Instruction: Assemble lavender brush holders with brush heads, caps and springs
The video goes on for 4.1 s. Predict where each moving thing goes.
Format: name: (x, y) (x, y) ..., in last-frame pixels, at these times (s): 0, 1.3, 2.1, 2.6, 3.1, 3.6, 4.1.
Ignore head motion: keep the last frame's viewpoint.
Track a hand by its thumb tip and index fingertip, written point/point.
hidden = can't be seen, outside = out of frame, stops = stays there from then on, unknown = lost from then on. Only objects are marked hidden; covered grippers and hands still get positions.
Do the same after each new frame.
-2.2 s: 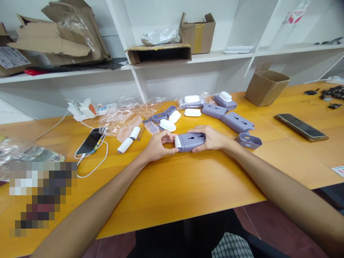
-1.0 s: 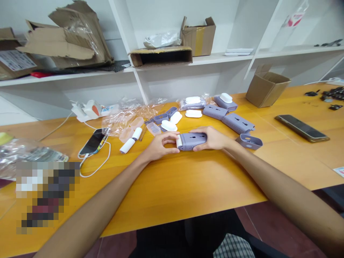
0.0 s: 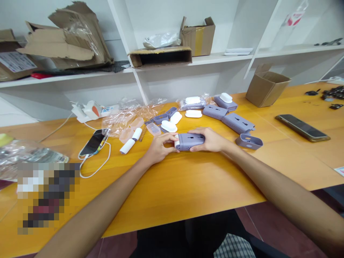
left hand: (180, 152)/(178, 143) (182, 150)/(179, 133) (176, 139)/(177, 133) (172, 145)/(177, 131) (168, 147)/(176, 144) (174, 145)/(178, 140) (173, 145)/(176, 134)
right hand: (189, 152)/(186, 134) (188, 147)/(187, 131) (189, 152)/(185, 132) (192, 148)/(188, 130) (191, 149)/(187, 131) (191, 149)/(188, 131) (201, 125)/(193, 123)

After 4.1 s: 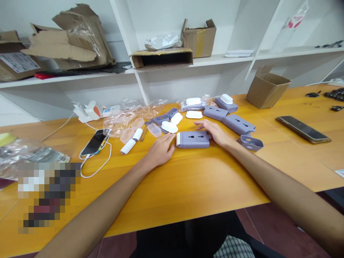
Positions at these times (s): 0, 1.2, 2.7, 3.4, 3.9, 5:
lavender brush holder: (194, 140) (194, 140) (194, 141) (195, 140) (195, 143) (193, 147)
small white roller: (178, 139) (178, 139) (177, 139) (177, 140) (176, 144) (174, 148)
clear plastic cap: (154, 130) (154, 130) (161, 136) (170, 142) (173, 144) (173, 148)
left hand: (173, 146)/(177, 135) (175, 148)/(175, 136) (163, 140)/(165, 131) (179, 156)/(176, 133) (182, 158)/(178, 133) (184, 161)/(181, 137)
right hand: (201, 126)/(193, 124) (208, 137)/(205, 127) (200, 152)/(195, 131) (202, 153)/(195, 131) (202, 155)/(194, 134) (200, 158)/(190, 137)

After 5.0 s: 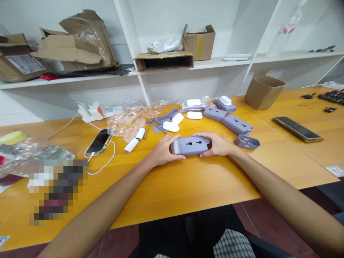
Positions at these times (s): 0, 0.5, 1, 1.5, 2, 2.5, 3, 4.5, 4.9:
lavender brush holder: (193, 145) (192, 147) (193, 141) (193, 141) (190, 137) (190, 137) (190, 137) (178, 142) (182, 141)
small white roller: (176, 147) (175, 148) (177, 142) (177, 141) (175, 139) (175, 139) (175, 139) hidden hidden
clear plastic cap: (175, 147) (174, 148) (176, 142) (176, 141) (174, 139) (174, 139) (174, 139) hidden hidden
left hand: (185, 159)/(182, 136) (186, 160)/(183, 138) (177, 154)/(178, 134) (178, 151)/(179, 133) (169, 145)/(170, 134) (170, 147)/(170, 137) (168, 146)/(168, 136) (175, 149)/(176, 134) (176, 149)/(176, 138)
right hand: (200, 156)/(191, 136) (199, 158)/(190, 137) (200, 151)/(193, 131) (199, 151)/(192, 131) (205, 142)/(203, 126) (205, 142)/(205, 132) (205, 142)/(205, 132) (203, 138)/(192, 137) (196, 128)/(195, 113)

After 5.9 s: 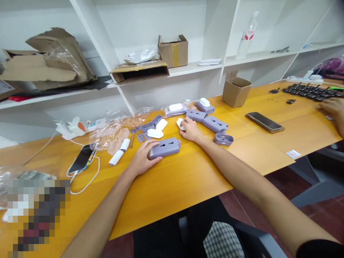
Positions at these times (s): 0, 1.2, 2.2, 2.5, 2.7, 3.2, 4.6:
lavender brush holder: (165, 148) (168, 149) (167, 151) (168, 152) stops
white oval brush head: (181, 124) (179, 129) (172, 141) (171, 142) (172, 143) stops
left hand: (162, 157)/(160, 144) (162, 158)/(158, 143) (162, 160)/(156, 140) (163, 161)/(158, 141) (163, 164)/(161, 142) (165, 161)/(162, 142) (164, 160)/(160, 143)
right hand: (181, 132)/(180, 129) (177, 134)/(181, 129) (171, 147)/(171, 139) (171, 148)/(170, 141) (171, 149)/(171, 143) (173, 143)/(172, 142) (171, 145)/(172, 143)

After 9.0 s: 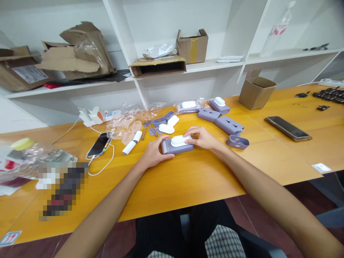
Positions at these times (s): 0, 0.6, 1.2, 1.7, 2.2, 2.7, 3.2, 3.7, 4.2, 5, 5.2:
left hand: (173, 155)/(169, 137) (173, 156)/(171, 138) (172, 156)/(170, 138) (173, 158)/(171, 140) (172, 158)/(171, 141) (173, 154)/(172, 140) (173, 155)/(171, 139) (161, 153)/(161, 142) stops
right hand: (184, 142)/(182, 139) (187, 143)/(185, 137) (185, 143)/(184, 138) (190, 147)/(184, 137) (189, 147)/(183, 138) (189, 144)/(184, 136) (191, 143)/(188, 133) (198, 150)/(201, 139) stops

